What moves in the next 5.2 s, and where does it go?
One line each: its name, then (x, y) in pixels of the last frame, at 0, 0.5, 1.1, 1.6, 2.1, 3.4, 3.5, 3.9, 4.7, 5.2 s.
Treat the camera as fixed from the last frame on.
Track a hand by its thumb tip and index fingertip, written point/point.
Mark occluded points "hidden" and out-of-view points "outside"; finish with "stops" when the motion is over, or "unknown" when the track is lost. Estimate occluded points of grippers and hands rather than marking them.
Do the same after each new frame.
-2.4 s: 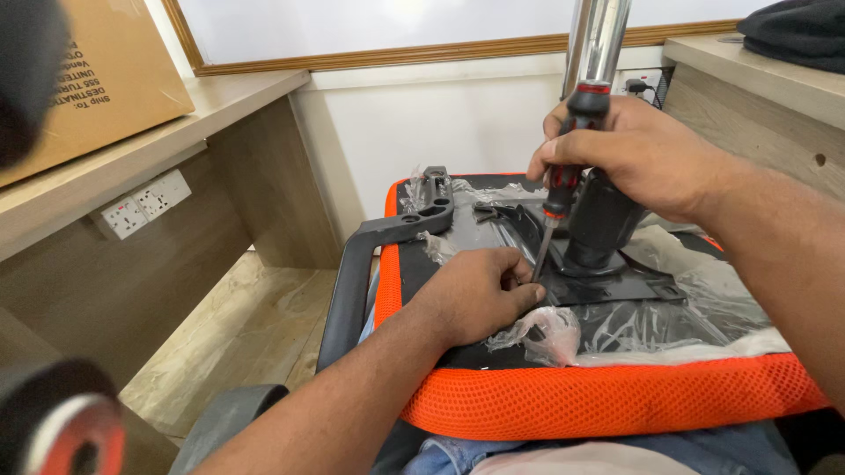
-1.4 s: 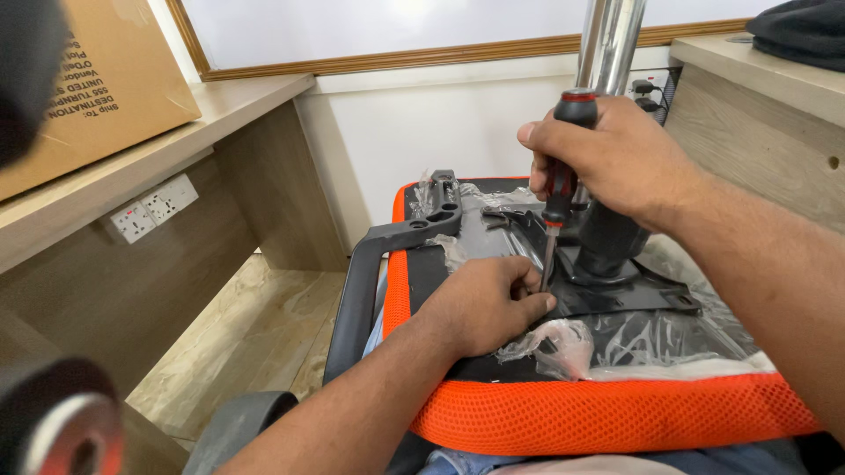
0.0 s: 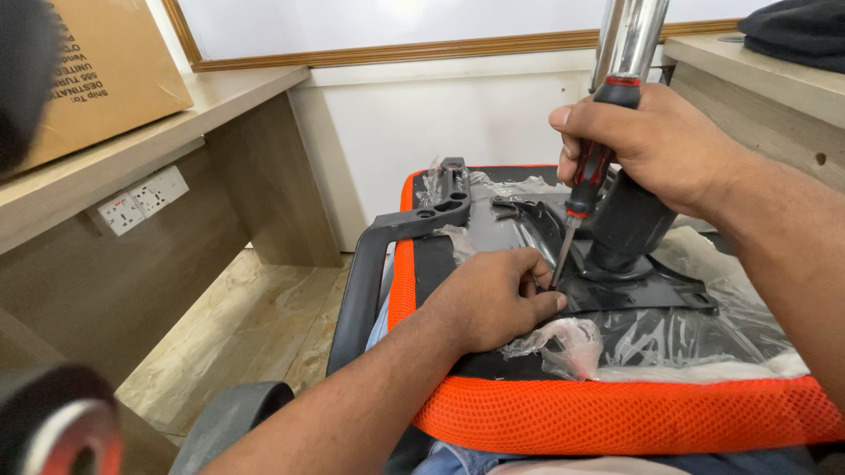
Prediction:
red and black screwdriver: (588, 182) (579, 187) (584, 183) (591, 181) (582, 207) (592, 183) (587, 183) (583, 195) (586, 202) (581, 194)
left hand: (558, 307)/(537, 300) (559, 305)/(538, 297) (557, 303)/(538, 295) (557, 307)/(537, 300) (559, 305)/(538, 300) (561, 306)/(543, 300) (561, 308)/(544, 300) (556, 309)/(538, 294) (504, 287)/(512, 281) (502, 286)/(512, 278)
right hand: (560, 115)/(563, 147) (569, 120)/(567, 161) (550, 124)/(557, 155) (562, 106)/(562, 129) (593, 68)/(597, 120) (568, 109)/(583, 142) (555, 111)/(585, 147) (566, 109)/(584, 137) (573, 123)/(591, 137) (546, 132)/(587, 147)

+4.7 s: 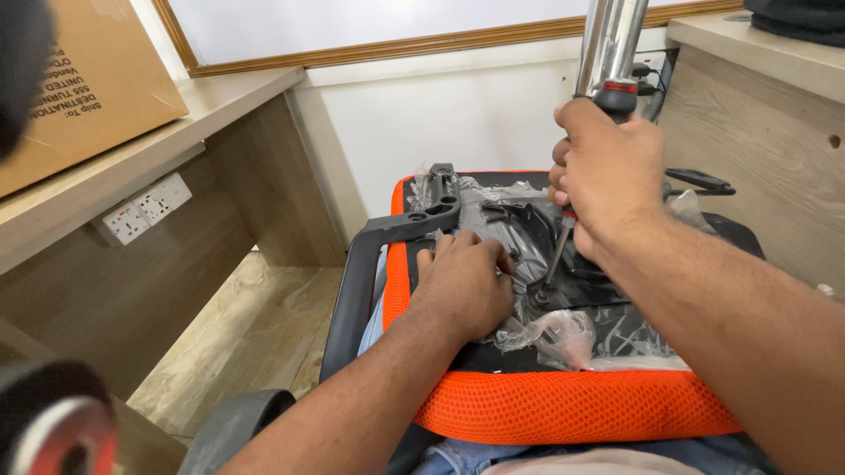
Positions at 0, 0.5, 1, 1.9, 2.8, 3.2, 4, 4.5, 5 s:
red and black screwdriver: (577, 195) (570, 188) (589, 195) (581, 169) (579, 166) (560, 167) (538, 164) (502, 161) (476, 136)
orange and black office chair: (594, 296) (594, 296) (594, 296) (594, 296) (594, 296) (594, 296) (598, 295) (583, 271) (539, 271)
left hand: (499, 282)/(507, 275) (497, 281)/(507, 272) (499, 280)/(507, 273) (548, 308)/(525, 284) (552, 303)/(525, 286) (554, 307)/(526, 289) (542, 299)/(531, 284) (433, 210)/(406, 202) (427, 213)/(414, 218)
right hand: (561, 116)/(579, 130) (533, 127)/(575, 140) (570, 109)/(571, 124) (544, 144)/(564, 169) (535, 144)/(548, 167) (521, 141)/(540, 171) (505, 148)/(515, 170) (476, 140)/(485, 159) (472, 115)/(471, 128)

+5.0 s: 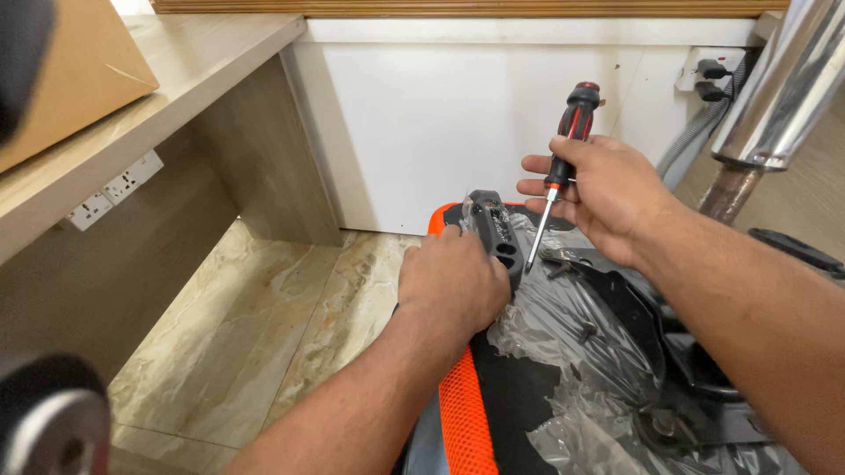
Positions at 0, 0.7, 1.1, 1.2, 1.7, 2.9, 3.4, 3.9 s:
red and black screwdriver: (561, 165) (543, 127) (526, 122) (529, 124) (517, 144) (556, 132) stops
orange and black office chair: (667, 376) (658, 353) (660, 342) (662, 339) (669, 323) (674, 340) stops
left hand: (493, 264)/(469, 262) (501, 268)/(473, 262) (497, 263)/(471, 262) (497, 261)/(471, 263) (499, 257)/(471, 257) (506, 231)/(501, 219) (509, 230)/(490, 214) (513, 232)/(483, 203)
right hand: (562, 140)/(551, 151) (537, 118)/(543, 117) (524, 111)/(530, 107) (528, 109)/(531, 112) (517, 135)/(520, 133) (555, 122)/(570, 109) stops

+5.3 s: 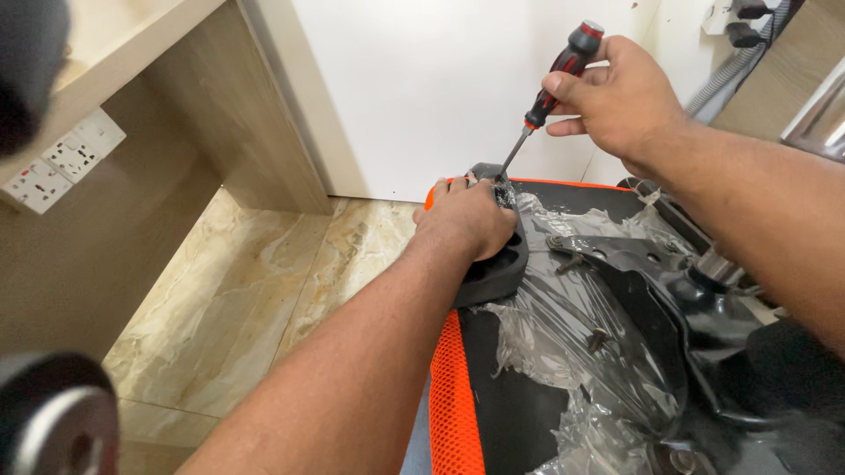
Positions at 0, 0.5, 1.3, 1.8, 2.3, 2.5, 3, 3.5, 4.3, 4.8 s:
right hand: (552, 79)/(568, 63) (551, 61)/(558, 66) (557, 67)/(561, 68) (552, 72)/(552, 51) (548, 73)/(560, 78) (548, 79)/(565, 81) (555, 84)/(554, 58) (559, 69)/(573, 77) (558, 66)/(569, 66) (555, 82)/(580, 71)

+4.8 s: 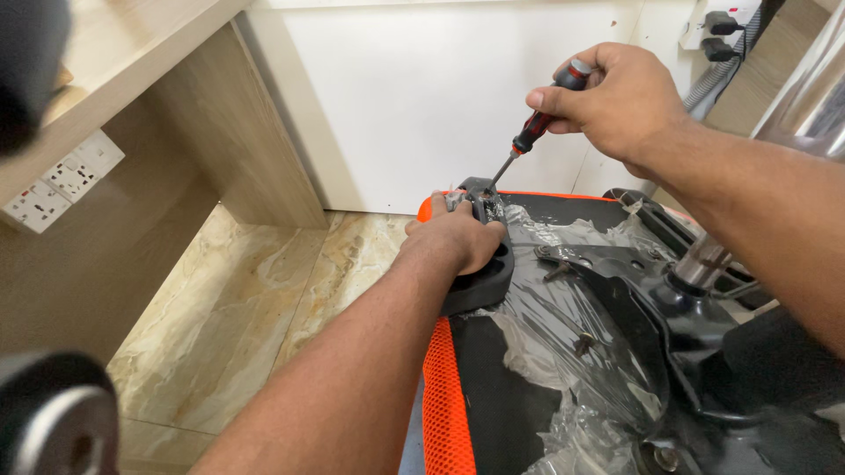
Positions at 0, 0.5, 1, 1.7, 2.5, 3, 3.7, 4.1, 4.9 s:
red and black screwdriver: (540, 120) (543, 121) (542, 116) (537, 120) (526, 123) (544, 131) (557, 137) (539, 131) (541, 126)
right hand: (537, 100)/(562, 89) (547, 101)/(553, 76) (546, 101)/(556, 79) (542, 101)/(563, 83) (536, 109)/(541, 71) (542, 103)/(558, 99) (571, 102)/(595, 110) (546, 112)/(554, 95) (546, 104)/(569, 95)

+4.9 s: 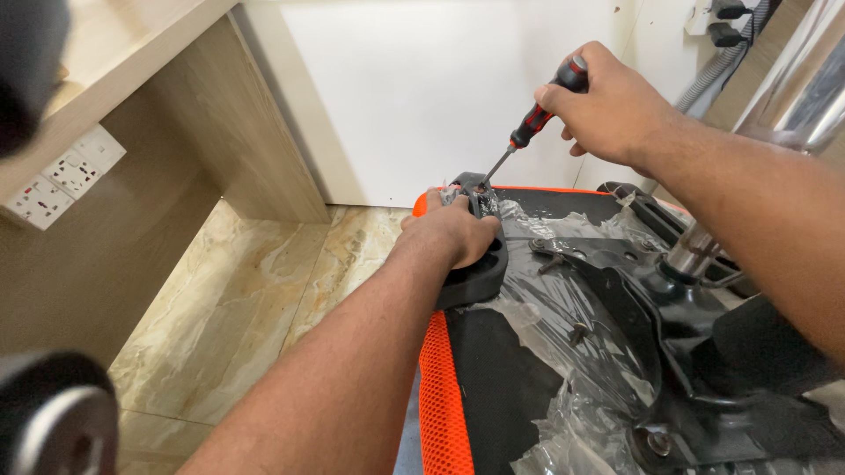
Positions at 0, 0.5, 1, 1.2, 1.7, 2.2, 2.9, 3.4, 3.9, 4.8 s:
right hand: (541, 95)/(564, 85) (534, 94)/(535, 70) (531, 104)/(541, 87) (526, 114)/(525, 91) (530, 107)/(530, 72) (535, 104)/(557, 80) (523, 105)/(544, 91) (534, 108)/(533, 83) (529, 109)/(530, 82) (531, 103)/(551, 88)

